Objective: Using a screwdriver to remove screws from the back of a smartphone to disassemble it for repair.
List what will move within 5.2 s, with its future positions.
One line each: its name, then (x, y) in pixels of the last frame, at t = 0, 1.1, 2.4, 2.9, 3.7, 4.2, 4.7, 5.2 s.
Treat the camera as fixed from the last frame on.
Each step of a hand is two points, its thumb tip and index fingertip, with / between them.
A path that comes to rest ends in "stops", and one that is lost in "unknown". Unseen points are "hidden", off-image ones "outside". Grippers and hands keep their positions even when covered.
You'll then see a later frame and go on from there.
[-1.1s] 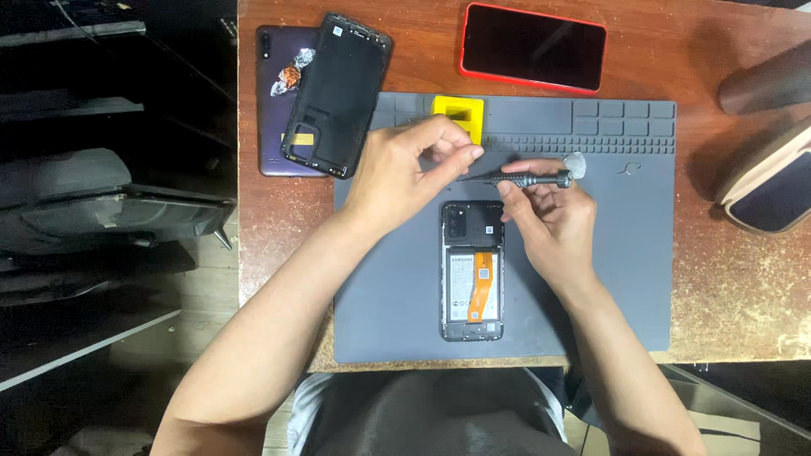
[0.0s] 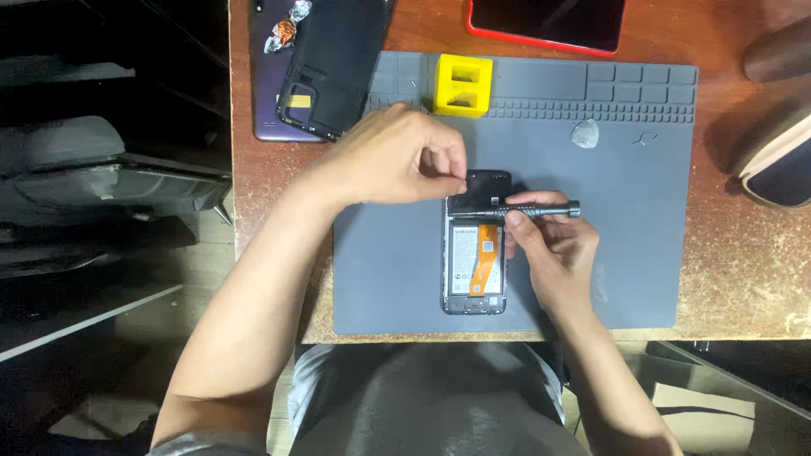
metal precision screwdriver: (520, 212) (513, 193) (513, 203) (498, 205) (486, 172) (488, 174) (476, 178) (485, 167)
left hand: (456, 180)/(461, 178) (439, 170)/(445, 164) (439, 173)/(442, 167) (448, 173)/(457, 161) (464, 213)/(463, 184) (464, 207)/(453, 180) (457, 200)/(445, 187) (453, 198)/(457, 182)
right hand: (511, 214)/(510, 204) (503, 196)/(503, 182) (499, 203)/(503, 192) (472, 196)/(484, 192) (446, 183)/(478, 176) (449, 177)/(480, 175) (446, 188)/(460, 174) (450, 182)/(473, 174)

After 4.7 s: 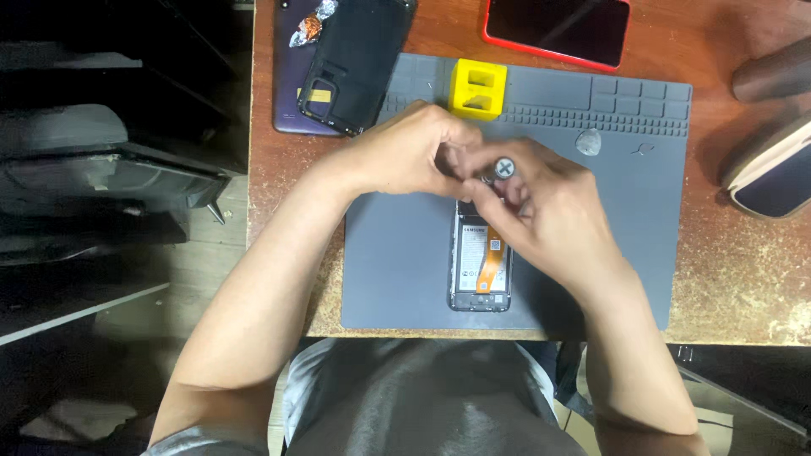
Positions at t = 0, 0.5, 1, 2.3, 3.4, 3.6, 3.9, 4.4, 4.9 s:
metal precision screwdriver: (497, 174) (505, 163) (523, 162) (544, 143) (541, 148) (542, 149) (544, 150) (545, 150) (534, 185)
left hand: (475, 195)/(464, 182) (470, 194)/(476, 178) (464, 191)/(476, 178) (461, 155)/(469, 148) (459, 156)/(466, 149) (463, 160)/(471, 151) (464, 162)/(472, 151) (460, 158)/(468, 151) (455, 177)/(464, 168)
right hand: (468, 182)/(482, 169) (471, 177)/(492, 170) (483, 166)/(520, 163) (530, 140)/(539, 141) (528, 146)/(535, 145) (530, 146)/(538, 144) (537, 145)/(544, 143) (541, 145)/(546, 142) (523, 175)/(527, 173)

